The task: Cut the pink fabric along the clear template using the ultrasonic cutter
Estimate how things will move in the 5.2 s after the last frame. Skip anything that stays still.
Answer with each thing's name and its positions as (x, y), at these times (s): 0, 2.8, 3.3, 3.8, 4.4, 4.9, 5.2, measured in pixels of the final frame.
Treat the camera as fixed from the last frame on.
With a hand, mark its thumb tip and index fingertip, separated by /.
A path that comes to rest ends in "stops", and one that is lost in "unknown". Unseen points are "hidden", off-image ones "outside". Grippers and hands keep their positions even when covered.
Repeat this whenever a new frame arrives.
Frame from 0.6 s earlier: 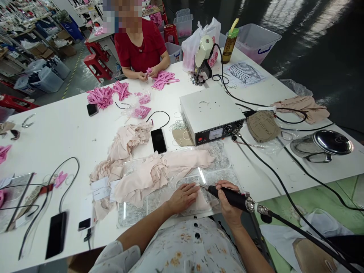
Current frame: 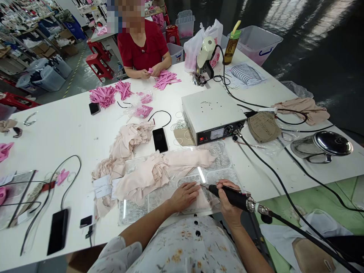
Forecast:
black ultrasonic cutter handpiece: (233, 197) (248, 220) (249, 218) (249, 215) (239, 206) (237, 205) (244, 209)
right hand: (221, 189)/(222, 185) (234, 210)/(232, 205) unknown

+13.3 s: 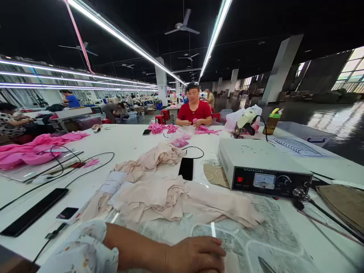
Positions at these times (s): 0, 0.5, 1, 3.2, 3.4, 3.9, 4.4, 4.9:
black ultrasonic cutter handpiece: (267, 267) outside outside hidden hidden outside outside outside
single pale pink fabric piece: (230, 263) outside (219, 271) (208, 253) (217, 265) (213, 271) outside outside
left hand: outside (204, 237)/(209, 239) (190, 272)/(203, 266) outside outside outside (207, 259)/(219, 261) (220, 256)/(228, 266)

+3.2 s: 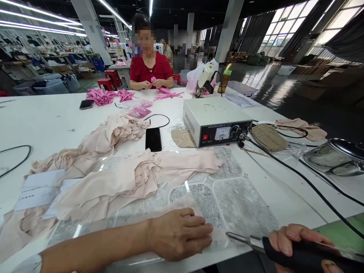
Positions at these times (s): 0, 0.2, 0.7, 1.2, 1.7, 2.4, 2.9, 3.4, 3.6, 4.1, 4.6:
black ultrasonic cutter handpiece: hidden hidden (283, 220) (275, 214) (274, 216) (278, 224) (279, 227) (283, 227) (283, 228) (285, 225) (280, 225)
single pale pink fabric piece: (185, 212) (193, 220) (190, 223) (187, 231) (176, 233) (177, 232) (177, 232) (177, 231) (177, 231) (180, 232) (180, 232)
left hand: (205, 249)/(208, 241) (193, 236)/(200, 226) (191, 240)/(195, 222) (185, 218)/(194, 212) (193, 207)/(201, 210) (195, 207)/(197, 211) (197, 206)/(198, 211) (198, 205)/(198, 209) stops

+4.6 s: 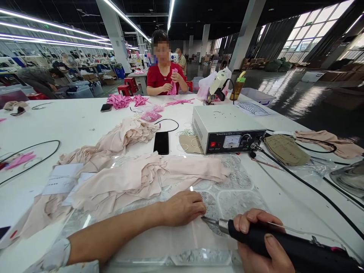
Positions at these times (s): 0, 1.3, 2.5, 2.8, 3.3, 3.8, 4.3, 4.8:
black ultrasonic cutter handpiece: (290, 247) (292, 244) (277, 230) (277, 230) (298, 244) (294, 242) (330, 262) outside
single pale pink fabric piece: (181, 237) (202, 232) (202, 232) stops
left hand: (202, 212)/(201, 215) (196, 226)/(204, 218) (198, 234)/(207, 226) (198, 233)/(205, 226) (198, 234)/(206, 227) (199, 235)/(206, 226) (197, 233)/(208, 227) (199, 239)/(206, 231)
right hand: (270, 233)/(262, 223) (270, 226)/(263, 219) (246, 205)/(245, 204) (249, 207)/(246, 204) (268, 221)/(261, 217) (265, 221)/(259, 218) (293, 238)/(283, 232) (310, 263)/(297, 253)

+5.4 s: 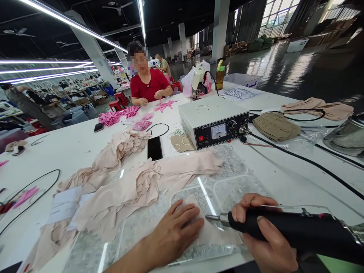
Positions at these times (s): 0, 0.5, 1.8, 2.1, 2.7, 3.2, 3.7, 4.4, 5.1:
single pale pink fabric piece: (200, 231) (181, 239) (182, 239) (182, 240) stops
left hand: (196, 232)/(204, 223) (199, 214)/(202, 215) (201, 210)/(201, 217) (199, 212)/(200, 216) (200, 212)/(201, 216) stops

